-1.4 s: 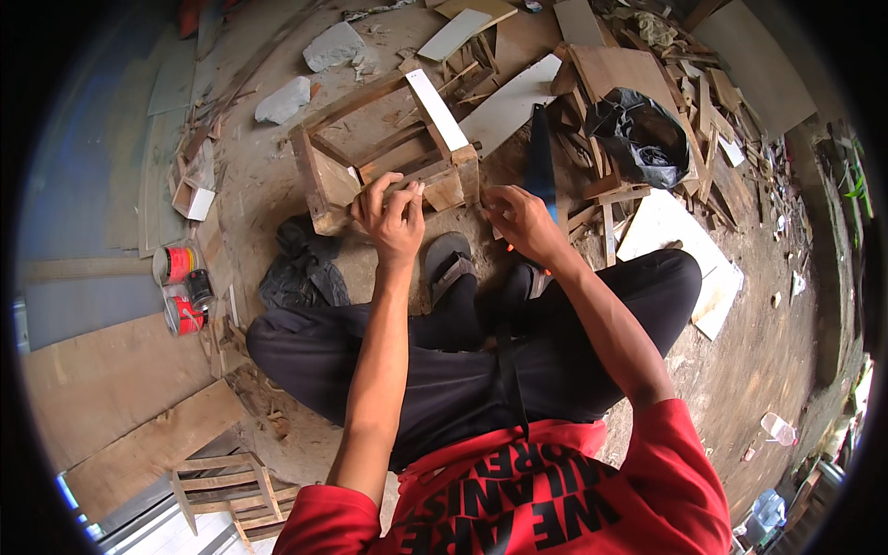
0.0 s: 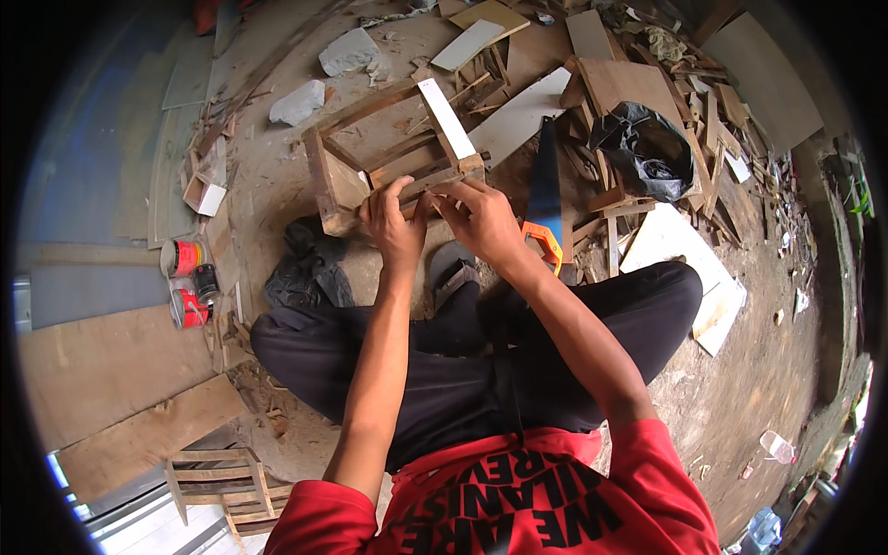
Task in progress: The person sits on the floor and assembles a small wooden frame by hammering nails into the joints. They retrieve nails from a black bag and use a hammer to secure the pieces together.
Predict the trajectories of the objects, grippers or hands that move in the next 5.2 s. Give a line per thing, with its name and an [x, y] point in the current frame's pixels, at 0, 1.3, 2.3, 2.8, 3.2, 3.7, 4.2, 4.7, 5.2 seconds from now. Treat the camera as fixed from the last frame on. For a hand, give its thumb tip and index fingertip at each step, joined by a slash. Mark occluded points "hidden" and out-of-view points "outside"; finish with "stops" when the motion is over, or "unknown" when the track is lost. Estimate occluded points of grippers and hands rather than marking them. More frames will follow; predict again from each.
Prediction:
black plastic bag of nails: [645, 150] [645, 150] [634, 154] [634, 155] [632, 155] stops
left hand: [427, 194]/[407, 179] [425, 200]/[413, 179] [627, 153]/[621, 136] [615, 165]/[617, 135] [617, 162]/[616, 139] [611, 151]/[613, 141] stops
right hand: [441, 203]/[439, 187] [549, 154]/[546, 154] [651, 177]/[645, 164] [646, 168]/[648, 148] [642, 170]/[636, 155] [646, 167]/[645, 159] [644, 170]/[633, 156] [643, 173]/[631, 159] [625, 165]/[633, 161]

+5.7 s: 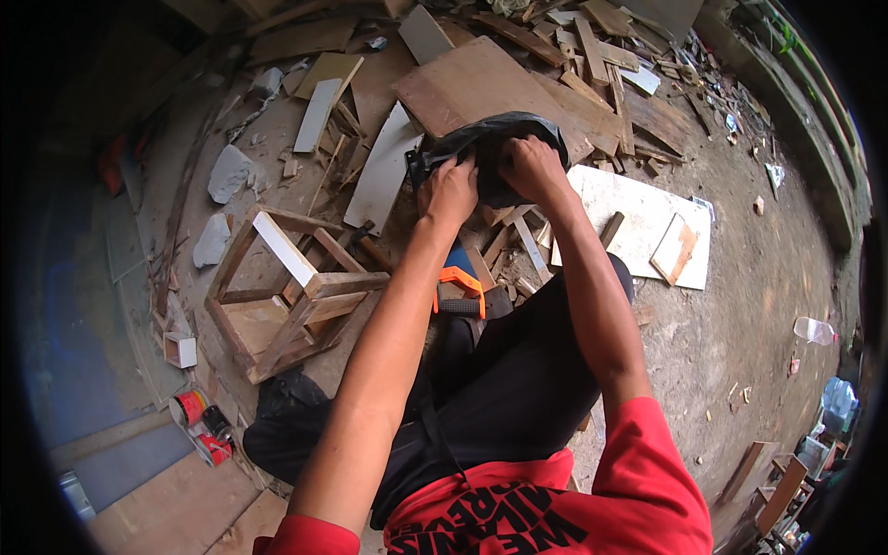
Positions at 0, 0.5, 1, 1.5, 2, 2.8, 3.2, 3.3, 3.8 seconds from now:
small metal nail: hidden hidden hidden hidden [410, 203] [334, 323] [307, 306] [308, 309] [316, 306]
left hand: [475, 171]/[473, 148] [474, 172]/[473, 153] [475, 173]/[472, 152] [470, 162]/[462, 147] [383, 239]/[381, 212] [349, 326]/[341, 319] [333, 311]/[322, 306] [339, 305]/[328, 296] [338, 298]/[326, 285]
right hand: [501, 166]/[510, 155] [497, 156]/[499, 150] [510, 153]/[507, 141] [492, 155]/[493, 150] [428, 206]/[427, 205] [340, 324]/[333, 308] [314, 303]/[306, 295] [316, 305]/[306, 301] [325, 302]/[315, 304]

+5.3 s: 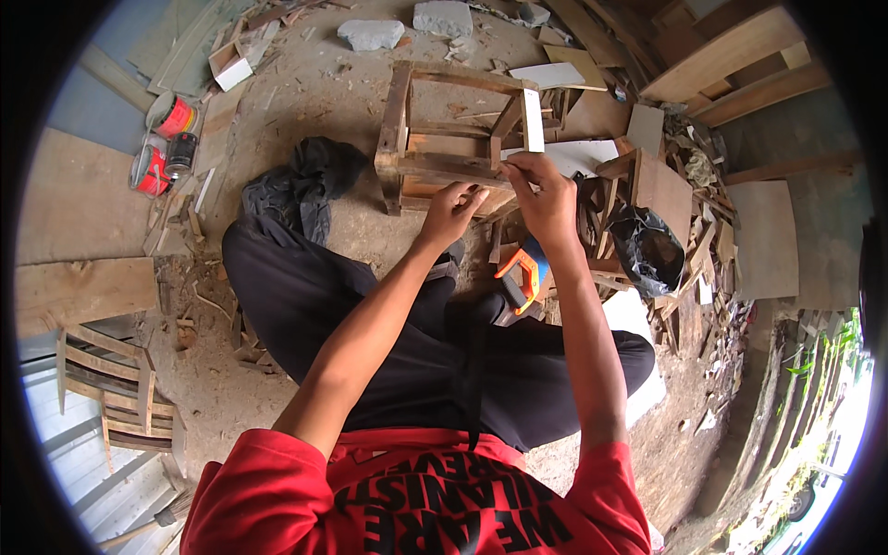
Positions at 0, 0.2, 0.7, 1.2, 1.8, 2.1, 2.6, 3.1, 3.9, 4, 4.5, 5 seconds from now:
small metal nail: [502, 166] [500, 162] [496, 163] [497, 163] [487, 156] [488, 156] [488, 156] [487, 156] [507, 159] stops
left hand: [485, 195]/[485, 188] [486, 191]/[485, 184] [485, 189]/[487, 181] [470, 195]/[468, 193] [479, 165]/[484, 155] [480, 168]/[485, 161] [479, 167]/[484, 161] [480, 168]/[483, 161] [483, 178]/[489, 162] stops

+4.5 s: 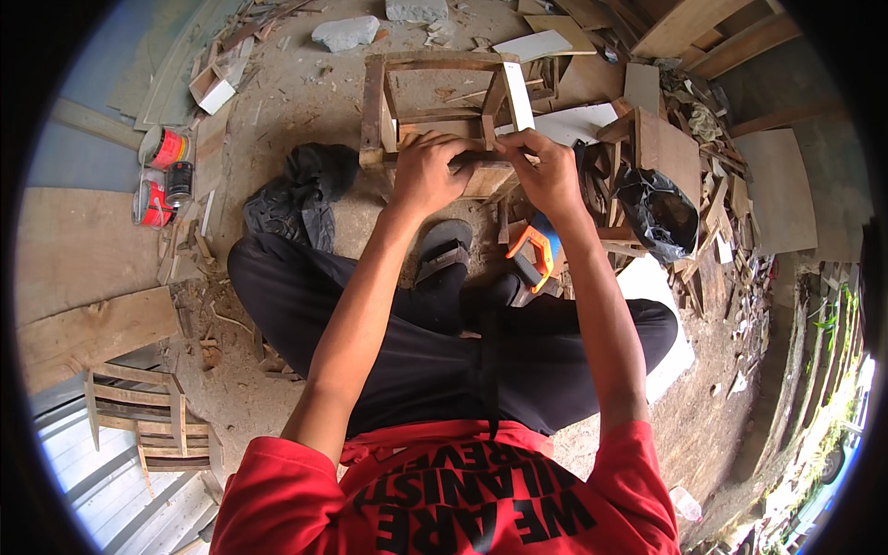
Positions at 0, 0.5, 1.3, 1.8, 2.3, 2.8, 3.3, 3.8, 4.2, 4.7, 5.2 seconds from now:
claw hammer with wooden handle: [504, 218] [504, 218] [504, 218] [504, 218] [504, 218] [504, 218] [505, 186] [583, 129] [573, 137] [556, 161] [568, 152]
small wooden frame with white strip: [444, 122] [445, 123] [446, 121] [451, 115] [464, 120] [463, 117] [468, 117] [454, 113] [450, 117] stops
left hand: [477, 163]/[478, 150] [477, 160]/[477, 150] [475, 160]/[476, 149] [489, 157]/[491, 148] [488, 153]/[483, 149] [481, 152]/[475, 150] [482, 154]/[478, 152] [485, 152]/[483, 150] [493, 155]/[486, 152] stops
right hand: [506, 149]/[506, 141] [507, 148]/[508, 143] [508, 149]/[506, 141] [504, 151]/[505, 146] [565, 180]/[569, 180] [488, 229]/[500, 215] [489, 218]/[509, 213] [566, 158]/[548, 178] [591, 214]/[596, 231] [584, 241]/[598, 249] [588, 241]/[603, 245]

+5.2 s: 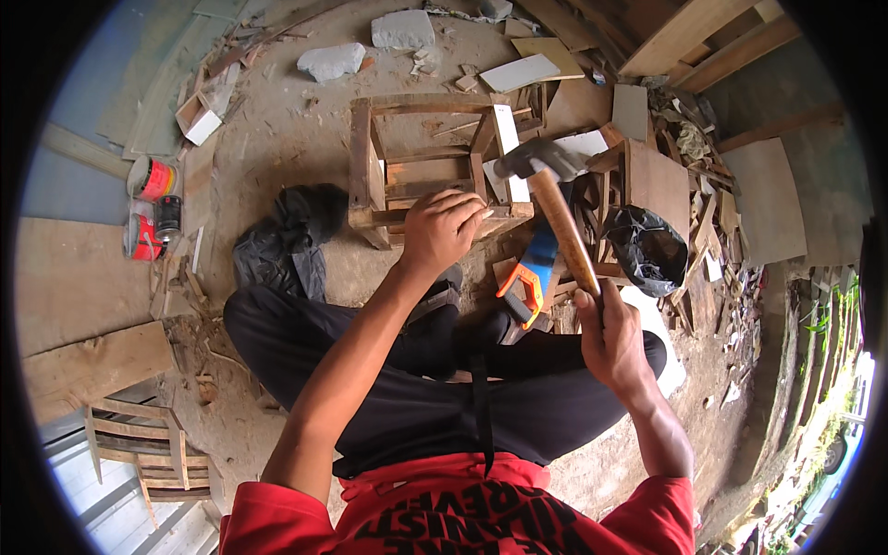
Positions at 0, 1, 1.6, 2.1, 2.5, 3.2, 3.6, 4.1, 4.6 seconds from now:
claw hammer with wooden handle: [561, 222] [637, 287] [539, 256] [577, 224] [557, 220] [646, 261] [612, 286] [615, 366] [566, 306]
left hand: [482, 210]/[480, 206] [474, 218]/[486, 202] [485, 215]/[479, 213] [483, 216]/[484, 210] [483, 216]/[484, 212] [479, 224]/[470, 207] [487, 209]/[484, 177] [488, 208]/[480, 201] [491, 210]/[481, 204]
right hand: [578, 300]/[593, 301] [542, 339]/[544, 335] [518, 315]/[525, 312] [546, 305]/[548, 291] [554, 295]/[551, 304] [563, 273]/[565, 263] [562, 276]/[563, 283] [554, 308]/[563, 291] [549, 304]/[555, 288]

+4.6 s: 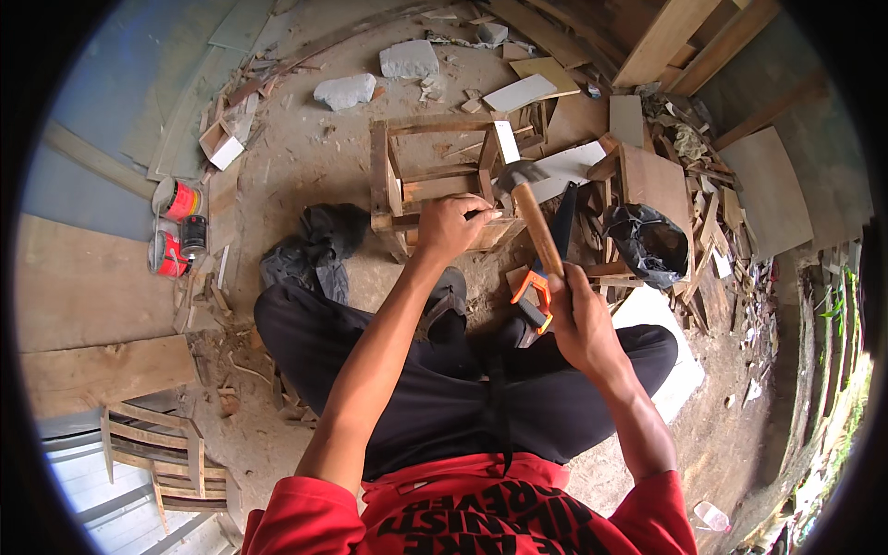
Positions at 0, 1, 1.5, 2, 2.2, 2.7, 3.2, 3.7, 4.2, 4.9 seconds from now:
claw hammer with wooden handle: [537, 228] [550, 232] [536, 238] [531, 236] [540, 228] [557, 204] [559, 209] [534, 223] [537, 226] [551, 217]
left hand: [496, 213]/[488, 208] [495, 216]/[487, 215] [495, 216]/[487, 213] [491, 218]/[484, 213] [488, 219]/[484, 210] [489, 213]/[484, 207] [489, 213]/[484, 209] [489, 214]/[485, 210] [490, 215]/[484, 209] [492, 231]/[482, 210]
right hand: [552, 285]/[557, 273] [565, 290]/[575, 295] [553, 285]/[562, 285] [548, 285]/[553, 272] [552, 282]/[556, 269] [561, 268]/[567, 275] [559, 270]/[564, 267] [546, 278]/[559, 280] [553, 278]/[565, 282] [558, 274]/[569, 286]

